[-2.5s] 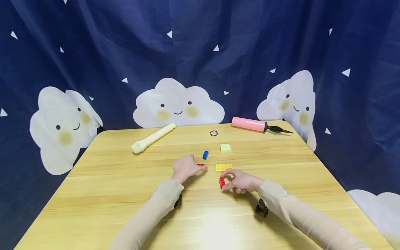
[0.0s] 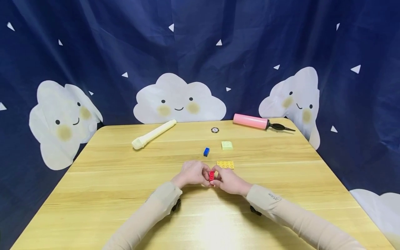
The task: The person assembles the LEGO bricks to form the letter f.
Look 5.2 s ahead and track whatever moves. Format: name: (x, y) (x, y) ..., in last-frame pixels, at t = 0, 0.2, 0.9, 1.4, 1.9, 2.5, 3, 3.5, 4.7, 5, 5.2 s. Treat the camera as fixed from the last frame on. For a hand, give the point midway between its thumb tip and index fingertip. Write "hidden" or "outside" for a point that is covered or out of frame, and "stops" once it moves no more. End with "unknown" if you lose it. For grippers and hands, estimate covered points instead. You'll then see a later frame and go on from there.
flat yellow LEGO plate: (226, 165) (226, 165) (226, 165) (226, 165) (226, 165) (225, 165) (225, 164) (226, 161) (216, 173) stops
right hand: (209, 180) (209, 180) (210, 181) (212, 181) (226, 164) (227, 165) (227, 166) (229, 164) (219, 175) stops

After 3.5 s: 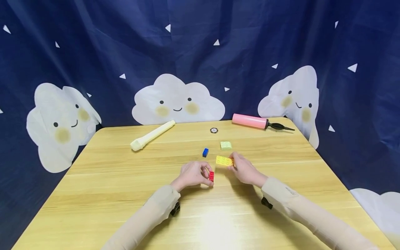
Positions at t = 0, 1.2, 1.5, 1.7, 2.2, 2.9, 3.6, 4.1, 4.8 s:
flat yellow LEGO plate: (224, 161) (215, 174) stops
left hand: (211, 180) (211, 180) (212, 180) (212, 180) (213, 179) (213, 179) (213, 179) (210, 180) (201, 153)
right hand: (227, 164) (217, 175) stops

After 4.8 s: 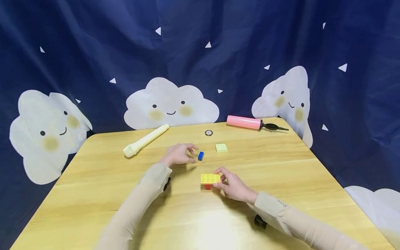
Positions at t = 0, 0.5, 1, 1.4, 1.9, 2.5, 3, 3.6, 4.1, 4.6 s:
blue LEGO brick: (201, 156) (201, 156) (198, 162) (205, 170) (206, 177) stops
left hand: (196, 156) (201, 158) (198, 164) (204, 173) (206, 180) stops

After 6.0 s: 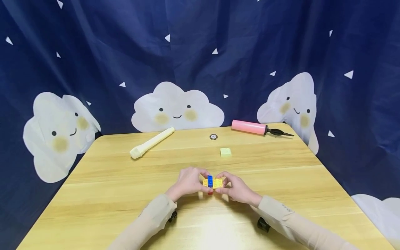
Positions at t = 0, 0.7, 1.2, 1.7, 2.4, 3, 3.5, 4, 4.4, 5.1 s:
pale green curved LEGO brick: (226, 152) (226, 152) (226, 152) (225, 152) (224, 153) (223, 158) (222, 158) (219, 159) (215, 161) (213, 170)
right hand: (215, 186) (225, 173) (229, 154) (228, 151) (225, 154) (224, 159) (223, 159) (220, 161) (216, 163) (211, 173)

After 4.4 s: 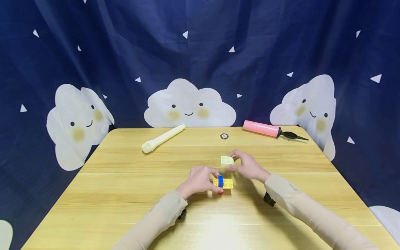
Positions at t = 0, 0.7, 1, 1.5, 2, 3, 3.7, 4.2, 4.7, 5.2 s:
red LEGO brick: (220, 193) (220, 193) (220, 193) (220, 193) (220, 193) (221, 192) (221, 193) (221, 193) (220, 193) (219, 179)
red LEGO brick: hidden hidden hidden hidden hidden hidden hidden hidden (220, 190) (219, 174)
flat yellow LEGO plate: (224, 183) (225, 185) (225, 185) (224, 187) (223, 186) (223, 186) (224, 185) (224, 186) (224, 186) (221, 168)
blue LEGO brick: (221, 181) (221, 182) (221, 182) (221, 184) (221, 185) (221, 185) (221, 185) (221, 186) (221, 185) (218, 165)
pale green curved LEGO brick: (227, 161) (224, 170) (226, 171) (226, 176) (226, 176) (226, 176) (226, 178) (226, 178) (226, 178) (222, 158)
left hand: (221, 187) (221, 187) (220, 187) (220, 187) (220, 187) (220, 187) (220, 187) (220, 187) (214, 188) (213, 171)
right hand: (227, 163) (222, 172) (224, 175) (224, 179) (223, 180) (224, 180) (225, 180) (227, 188) (227, 189) (224, 168)

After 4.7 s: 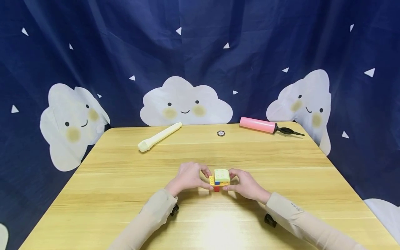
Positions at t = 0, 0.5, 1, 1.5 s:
red LEGO brick: (216, 190) (215, 176) (213, 170) (215, 173)
red LEGO brick: (216, 187) (215, 172) (213, 164) (215, 168)
flat yellow LEGO plate: (221, 183) (217, 165) (214, 159) (216, 163)
blue LEGO brick: (217, 183) (214, 163) (213, 155) (213, 158)
pale green curved LEGO brick: (222, 175) (218, 156) (216, 150) (217, 154)
left hand: (211, 185) (209, 168) (209, 161) (209, 164)
right hand: (223, 186) (221, 166) (218, 160) (219, 164)

